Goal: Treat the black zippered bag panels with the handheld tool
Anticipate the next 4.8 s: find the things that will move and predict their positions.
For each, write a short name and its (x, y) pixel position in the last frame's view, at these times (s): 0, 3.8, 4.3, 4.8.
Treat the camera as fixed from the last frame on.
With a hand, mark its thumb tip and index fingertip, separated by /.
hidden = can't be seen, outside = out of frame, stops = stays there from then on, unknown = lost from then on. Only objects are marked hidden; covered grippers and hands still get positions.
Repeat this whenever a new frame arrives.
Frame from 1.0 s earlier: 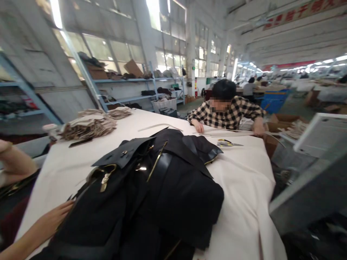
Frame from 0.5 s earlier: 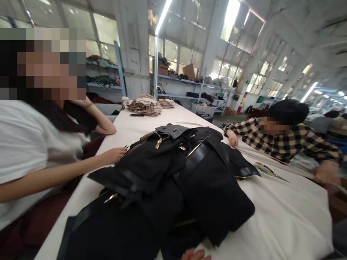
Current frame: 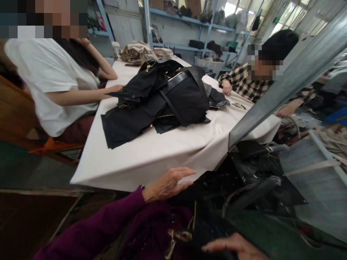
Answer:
black bag panel with gold zipper: (209, 231) (147, 109) (144, 108) (143, 111)
left hand: (190, 178)/(197, 169) (114, 122)/(115, 124) (134, 124)/(137, 129) (145, 127)/(149, 129)

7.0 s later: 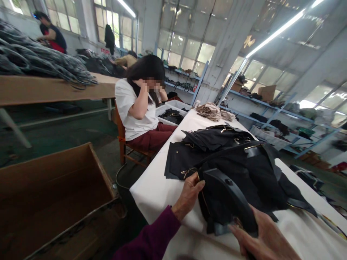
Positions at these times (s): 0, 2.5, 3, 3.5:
black curved handheld tool: (232, 196) hidden hidden outside
black bag panel with gold zipper: (228, 177) (241, 204) (240, 204) (254, 230)
left hand: (206, 181)/(210, 173) (229, 210)/(237, 207) (219, 208)/(220, 206) (238, 229)/(242, 226)

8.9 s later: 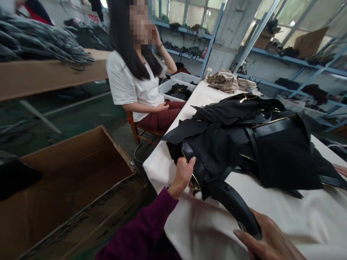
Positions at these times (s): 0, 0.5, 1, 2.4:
black curved handheld tool: (233, 204) (228, 193) (223, 181) (215, 169)
black bag panel with gold zipper: (207, 153) (202, 158) (202, 151) (198, 173)
left hand: (195, 157)/(195, 163) (175, 150)/(171, 145) (181, 151)/(184, 150) (181, 159)/(182, 156)

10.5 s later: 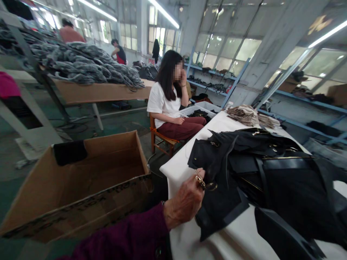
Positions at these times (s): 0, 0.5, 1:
black bag panel with gold zipper: (220, 191) (237, 205) (241, 204)
left hand: (203, 187)/(210, 176) (217, 214)/(230, 200) (227, 221)/(235, 211)

